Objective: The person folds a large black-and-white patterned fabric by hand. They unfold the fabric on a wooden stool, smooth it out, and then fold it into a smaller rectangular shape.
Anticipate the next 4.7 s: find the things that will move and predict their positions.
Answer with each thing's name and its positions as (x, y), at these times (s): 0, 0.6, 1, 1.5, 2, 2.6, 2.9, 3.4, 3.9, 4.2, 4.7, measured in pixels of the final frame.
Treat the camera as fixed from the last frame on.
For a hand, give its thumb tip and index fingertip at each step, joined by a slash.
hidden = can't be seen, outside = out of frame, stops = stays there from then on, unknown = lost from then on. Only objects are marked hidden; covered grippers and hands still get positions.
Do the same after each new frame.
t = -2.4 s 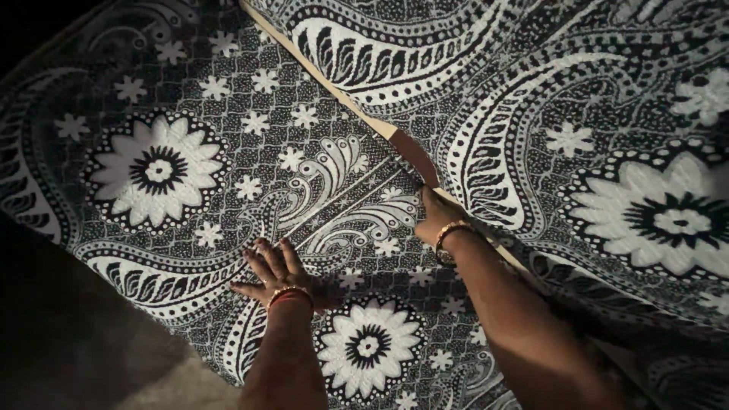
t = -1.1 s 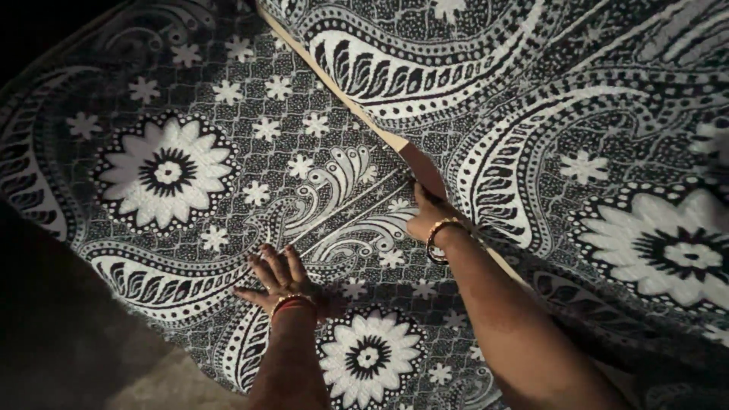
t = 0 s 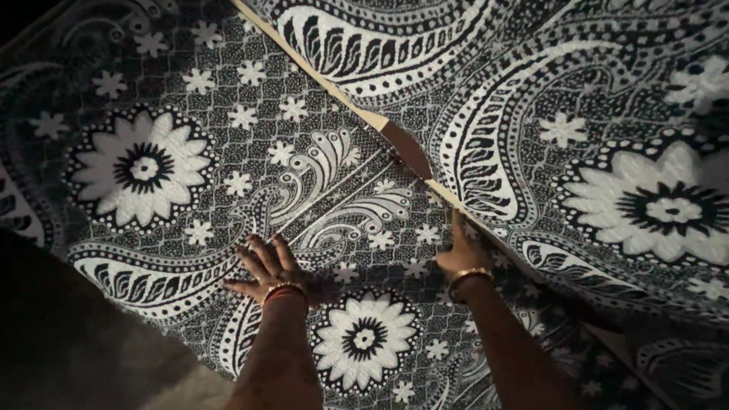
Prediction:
black-and-white patterned fabric: (273, 216) (272, 217) (269, 221) (279, 219) (274, 218) (265, 224) (267, 224) (260, 223) (256, 217) (260, 217) (265, 226)
left hand: (314, 279)/(276, 236) (313, 281)/(272, 234) (326, 288)/(271, 240) (330, 282)/(280, 239) (306, 282)/(281, 238) (306, 291)/(270, 242) (308, 290)/(274, 244) (307, 289)/(266, 242) (299, 287)/(264, 241) (306, 284)/(269, 241) (314, 290)/(271, 246)
right hand: (445, 258)/(459, 205) (453, 267)/(467, 215) (452, 254)/(463, 202) (421, 213)/(425, 174) (390, 195)/(391, 149) (386, 197)/(378, 152) (402, 200)/(385, 159) (393, 207)/(387, 159) (387, 209)/(381, 159) (383, 192)/(375, 145) (385, 202)/(380, 155)

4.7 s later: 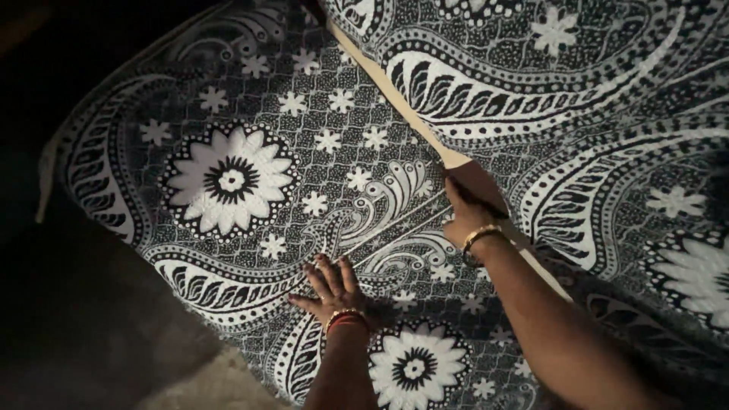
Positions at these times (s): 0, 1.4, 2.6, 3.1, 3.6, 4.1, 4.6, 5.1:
left hand: (378, 306)/(339, 258) (356, 300)/(340, 251) (369, 295)/(343, 254) (373, 295)/(348, 253) (333, 231)/(292, 209) (276, 226)/(232, 208) (277, 229)/(239, 213) (279, 235)/(240, 215)
right hand: (455, 226)/(451, 179) (426, 189)/(438, 156) (417, 170)/(413, 130) (412, 172)/(414, 123) (409, 172)/(413, 128) (402, 191)/(408, 157) (349, 150)/(361, 112) (348, 144)/(377, 103)

